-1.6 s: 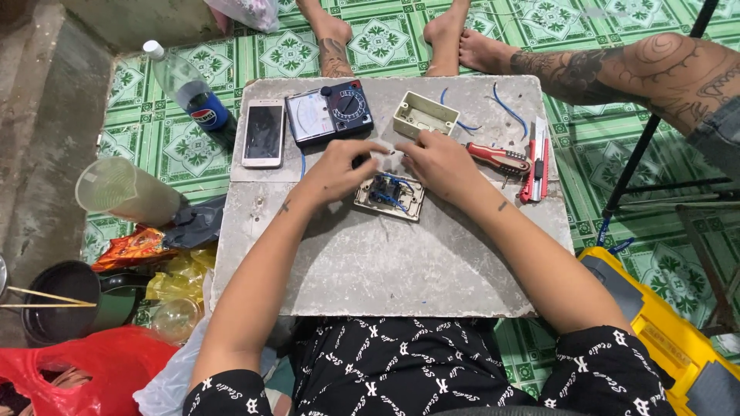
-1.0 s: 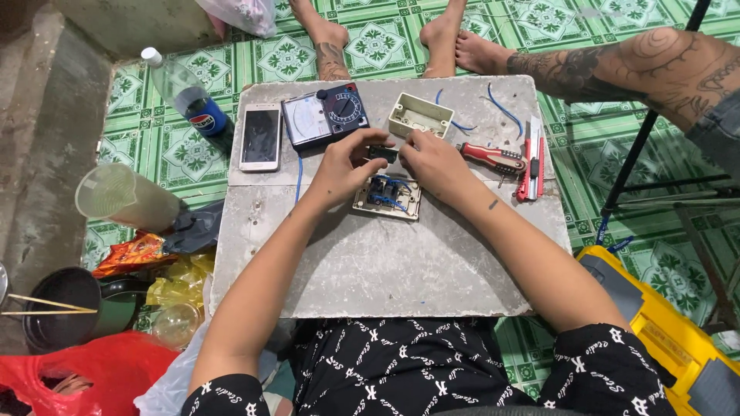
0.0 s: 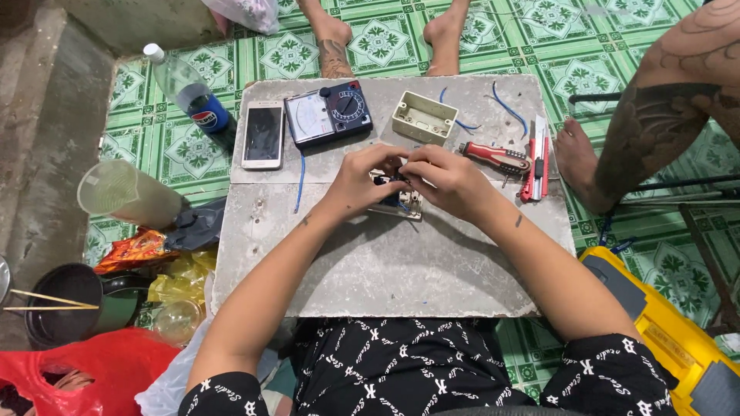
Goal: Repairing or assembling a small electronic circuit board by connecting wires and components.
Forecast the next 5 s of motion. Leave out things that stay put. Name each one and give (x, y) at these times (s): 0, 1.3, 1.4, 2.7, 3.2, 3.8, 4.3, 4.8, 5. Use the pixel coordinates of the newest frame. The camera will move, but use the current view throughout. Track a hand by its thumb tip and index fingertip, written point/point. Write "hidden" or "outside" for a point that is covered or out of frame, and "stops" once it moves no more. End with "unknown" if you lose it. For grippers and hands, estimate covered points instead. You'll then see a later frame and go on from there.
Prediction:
small black switch module: (397, 174) (394, 155) (399, 160) (411, 184) (412, 186) (410, 183) (409, 177) (405, 174) (404, 172)
metal screwdriver shaft: hidden (468, 124) (470, 129) (438, 160) (448, 147) (465, 142) (457, 147) stops
left hand: (409, 186)/(412, 153) (396, 164)/(392, 144) (400, 169)/(397, 148) (406, 194)/(411, 173) (408, 195)/(412, 172) (410, 193)/(413, 172) (410, 186)/(410, 165) stops
right hand: (410, 171)/(405, 169) (464, 129)/(469, 111) (464, 134)/(466, 108) (423, 165)/(440, 148) (440, 150)/(433, 129) (465, 136)/(452, 114) (438, 149)/(438, 113) (439, 147)/(438, 133) (436, 149)/(437, 137)

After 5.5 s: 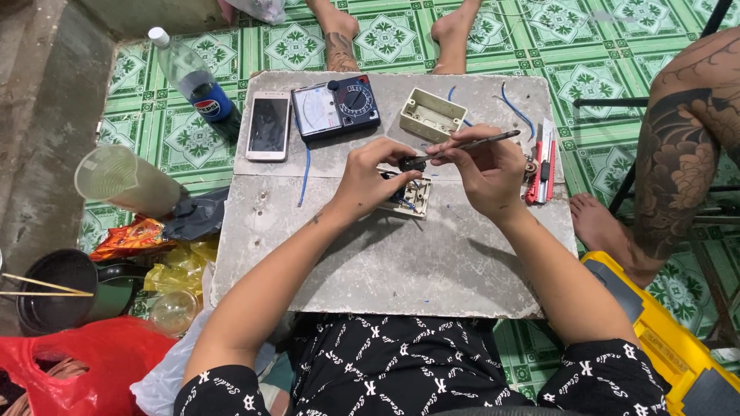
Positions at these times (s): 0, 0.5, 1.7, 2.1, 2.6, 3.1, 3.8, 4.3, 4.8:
small black switch module: (412, 164) (414, 170) (417, 175) (425, 166) (421, 186) (415, 180) (406, 176) stops
white switch plate with blue wires: (399, 196) (399, 196) (399, 196) (395, 189) (397, 185) (394, 181) stops
metal screwdriver shaft: (466, 146) (465, 156) hidden (445, 168) stops
left hand: (418, 174)/(415, 153) (419, 178)/(419, 158) (413, 176)/(408, 146) (410, 198)/(414, 145) (400, 198)/(402, 168) (396, 195)/(393, 165) (392, 196)/(391, 161) stops
right hand: (446, 147)/(450, 138) (437, 160)/(456, 153) (421, 192)/(399, 157) (426, 186)/(420, 142) (422, 202)/(429, 174) (413, 192)/(415, 172) (418, 189)/(422, 181) (413, 190)/(417, 178) (412, 194)/(420, 178)

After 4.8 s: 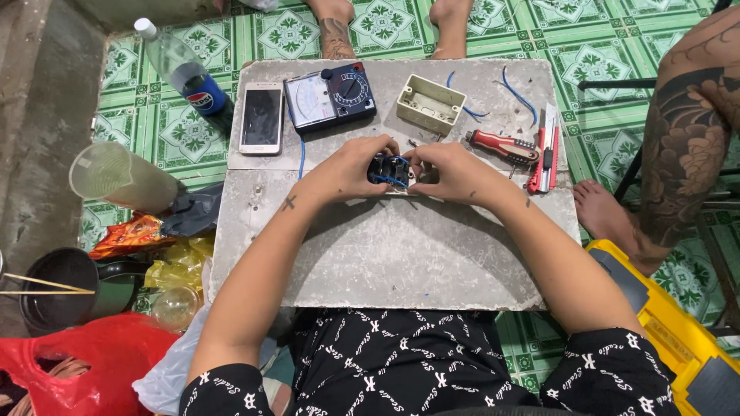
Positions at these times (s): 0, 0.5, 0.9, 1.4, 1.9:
left hand: (387, 190)/(392, 156) (381, 188)/(401, 156) (390, 199)/(408, 163) (390, 196)/(404, 161) (381, 215)/(413, 132)
right hand: (411, 189)/(420, 173) (414, 169)/(411, 162) (453, 154)/(455, 146) (473, 142)/(469, 136) (497, 145)/(493, 125)

